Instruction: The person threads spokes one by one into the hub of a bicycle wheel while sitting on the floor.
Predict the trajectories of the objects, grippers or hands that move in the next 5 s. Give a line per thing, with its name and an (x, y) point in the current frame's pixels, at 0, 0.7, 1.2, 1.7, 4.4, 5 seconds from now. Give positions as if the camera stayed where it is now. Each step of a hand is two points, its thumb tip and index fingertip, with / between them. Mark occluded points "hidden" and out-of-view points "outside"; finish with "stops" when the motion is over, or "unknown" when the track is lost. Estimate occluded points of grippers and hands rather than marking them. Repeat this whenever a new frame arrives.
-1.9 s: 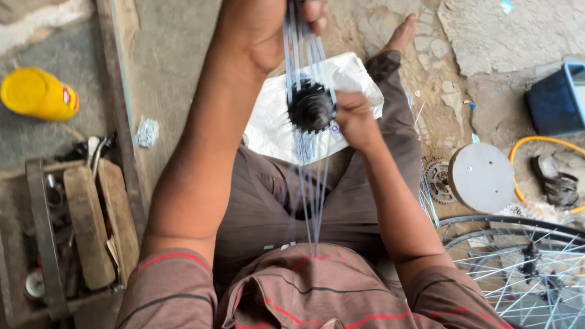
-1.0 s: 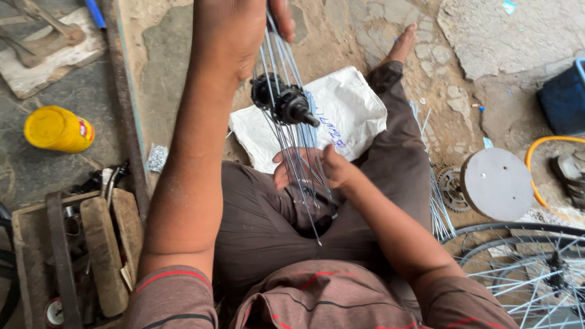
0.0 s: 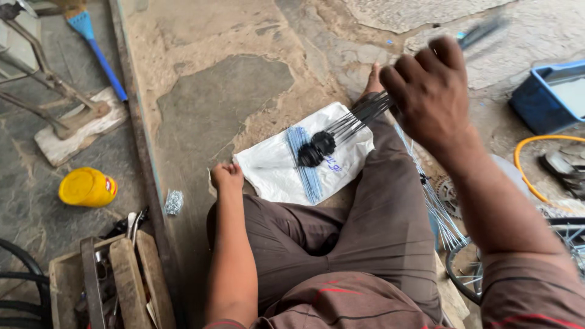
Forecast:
black bicycle hub threaded with spokes: (317, 149) (305, 188) (277, 143) (249, 151) hidden (260, 139)
handful of steel spokes: hidden hidden (313, 154) (335, 129) (288, 80) (291, 81)
left hand: (219, 162)/(220, 166) (322, 136)/(315, 143) (234, 95)/(241, 99) (185, 105)/(201, 110) unknown
right hand: (387, 84)/(394, 82) (372, 30)/(369, 8) (310, 151)/(321, 149) (330, 124)/(328, 118) (282, 84)/(290, 79) (277, 94)/(284, 92)

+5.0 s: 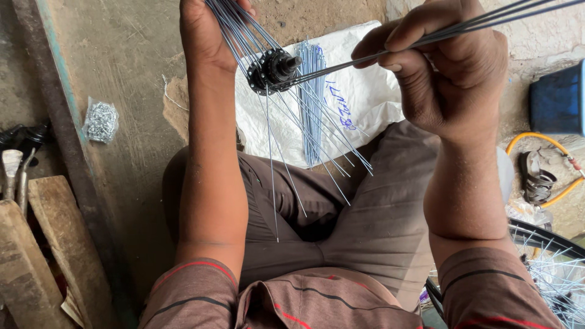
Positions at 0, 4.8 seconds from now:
handful of steel spokes: (430, 39) (400, 38)
right hand: (388, 54)/(397, 50) (412, 19)/(425, 15)

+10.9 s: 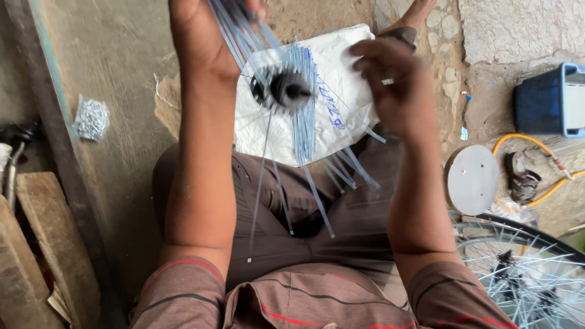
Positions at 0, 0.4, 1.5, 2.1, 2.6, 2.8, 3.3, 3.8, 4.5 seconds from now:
black bicycle hub threaded with spokes: hidden (271, 103) (272, 89) (278, 90) (288, 86) (287, 86) (265, 87) (270, 85) (277, 85)
right hand: (365, 63)/(354, 53) (296, 99)/(290, 89) (299, 102)/(295, 85) (290, 104)/(290, 91) (283, 134)/(271, 116) (295, 150)/(270, 138) (292, 109)/(287, 106) (294, 121)/(292, 118) (295, 125)/(290, 116)

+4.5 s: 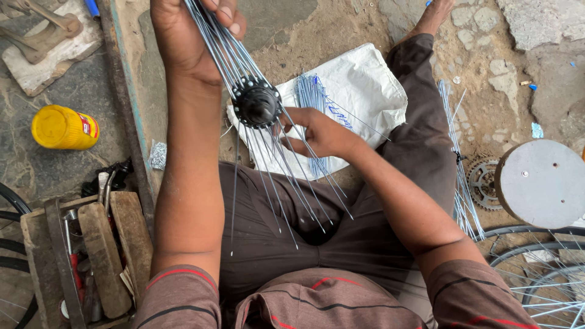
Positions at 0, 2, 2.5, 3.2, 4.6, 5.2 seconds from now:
black bicycle hub threaded with spokes: (257, 104) (472, 140) (485, 188) (466, 135) stops
left hand: outside/(200, 3) (499, 47)/(492, 63) (325, 262)/(324, 258) (317, 256)/(331, 245) (317, 237)/(324, 223) (305, 175)/(302, 152)
right hand: (285, 135)/(279, 128) (494, 190)/(501, 181) (468, 196)/(487, 190) (311, 154)/(311, 149) (302, 149)/(308, 144) (316, 135)/(318, 128)

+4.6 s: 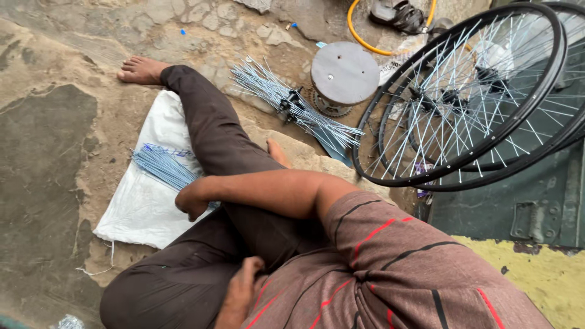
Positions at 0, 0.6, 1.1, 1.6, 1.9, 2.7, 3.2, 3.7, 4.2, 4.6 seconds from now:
bare black bicycle hub: outside outside outside outside outside outside outside (41, 298) (34, 220) (40, 217)
handful of steel spokes: hidden hidden hidden (196, 150) (184, 165) (186, 163) (183, 170) (178, 162) (102, 156) (86, 153)
left hand: (261, 273)/(256, 259) (201, 247)/(184, 231) (114, 196)/(106, 189) (157, 181)/(139, 172) (157, 180)/(138, 173) (149, 170)/(142, 165) outside outside (74, 203)/(41, 199) (84, 204)/(47, 192)
right hand: (193, 220)/(196, 211) (194, 199)/(192, 193) (182, 145)/(188, 143) (190, 150)/(193, 150) (181, 163)/(188, 168) (180, 167)/(189, 165) (176, 169)/(180, 167) (175, 165)/(179, 163) (93, 139)/(97, 144) (83, 91)/(88, 79)

